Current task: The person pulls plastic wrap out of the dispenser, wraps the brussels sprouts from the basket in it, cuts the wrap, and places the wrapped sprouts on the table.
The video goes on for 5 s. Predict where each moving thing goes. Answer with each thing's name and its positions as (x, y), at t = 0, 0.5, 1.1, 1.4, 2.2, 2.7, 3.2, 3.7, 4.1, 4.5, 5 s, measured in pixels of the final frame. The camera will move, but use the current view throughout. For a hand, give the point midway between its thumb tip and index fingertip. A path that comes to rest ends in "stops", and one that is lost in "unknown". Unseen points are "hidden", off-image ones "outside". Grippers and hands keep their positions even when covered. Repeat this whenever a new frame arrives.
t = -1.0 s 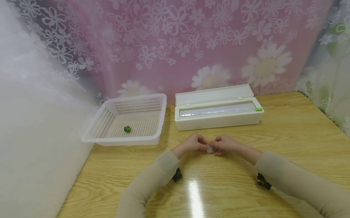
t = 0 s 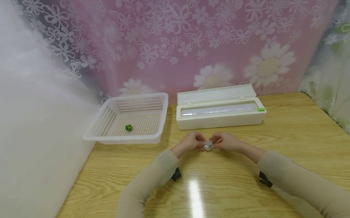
plastic-wrapped brussels sprout: (208, 146) (208, 145) (208, 144) (207, 141) (208, 134) (209, 134) (212, 135) (229, 128) (246, 125) (265, 124) (271, 125)
left hand: (209, 143) (210, 145) (211, 143) (210, 138) (213, 134) (211, 133) (212, 133) (202, 133) (195, 131) (191, 131) (190, 131)
right hand: (213, 144) (212, 145) (212, 143) (211, 139) (212, 135) (213, 135) (215, 137) (233, 130) (249, 127) (267, 126) (274, 125)

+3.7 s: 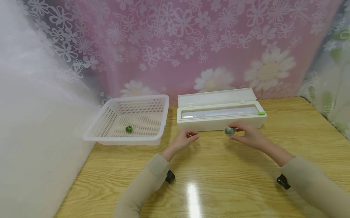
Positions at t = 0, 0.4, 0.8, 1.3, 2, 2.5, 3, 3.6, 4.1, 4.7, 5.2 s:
plastic-wrapped brussels sprout: (230, 131) (246, 128) (265, 128) (271, 128) stops
left hand: (203, 135) (196, 134) (191, 133) (190, 133) (191, 134) (191, 132) (192, 127) (197, 119) (196, 120) (193, 116) (192, 113)
right hand: (233, 133) (249, 130) (267, 129) (274, 129) (274, 131) (274, 131) (268, 125) (250, 116) (247, 116) (251, 113) (251, 109)

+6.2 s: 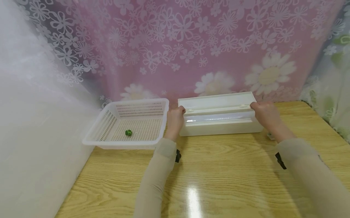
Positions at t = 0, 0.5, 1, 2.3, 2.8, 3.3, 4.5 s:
clear plastic wrap sheet: (218, 114) (219, 112) (220, 111) (223, 113) (224, 123) (224, 136) (224, 144)
left hand: (189, 111) (188, 107) (187, 104) (194, 105) (193, 122) (188, 145) (191, 167)
right hand: (255, 107) (258, 103) (263, 101) (265, 106) (267, 128) (270, 151) (269, 169)

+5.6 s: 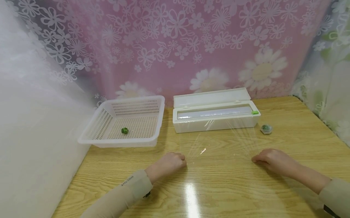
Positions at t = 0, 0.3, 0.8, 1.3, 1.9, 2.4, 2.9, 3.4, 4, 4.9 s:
left hand: (185, 164) (186, 164) (186, 164) (185, 163) (186, 165) (186, 165) (188, 166) (189, 152) (172, 130) (135, 122)

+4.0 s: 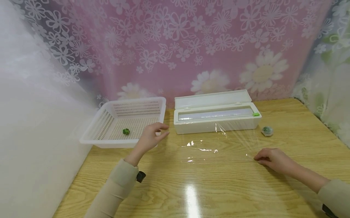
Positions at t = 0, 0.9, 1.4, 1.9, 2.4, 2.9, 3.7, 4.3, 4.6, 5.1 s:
green brussels sprout: (126, 131) (126, 131) (126, 131) (126, 131) (126, 131) (126, 131) (127, 134) (129, 133) (130, 123) (143, 115)
left hand: (173, 131) (136, 122) (129, 118) (130, 118) (131, 124) (132, 130) (131, 133) (132, 133) (134, 123) (147, 115)

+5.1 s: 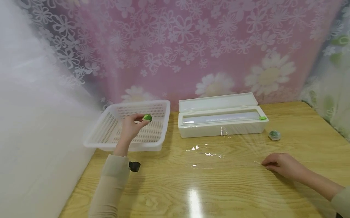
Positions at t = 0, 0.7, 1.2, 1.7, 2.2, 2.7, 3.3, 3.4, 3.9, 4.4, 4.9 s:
green brussels sprout: (147, 118) (196, 133) (217, 149) (225, 156) (222, 156) stops
left hand: (152, 118) (200, 134) (221, 151) (227, 157) (225, 157) (225, 155) (208, 166) (205, 168) (201, 165) (201, 167) (200, 161)
right hand: (268, 165) (268, 165) (267, 165) (267, 165) (267, 165) (267, 166) (265, 169) (265, 169) (266, 166) (264, 158) (261, 151)

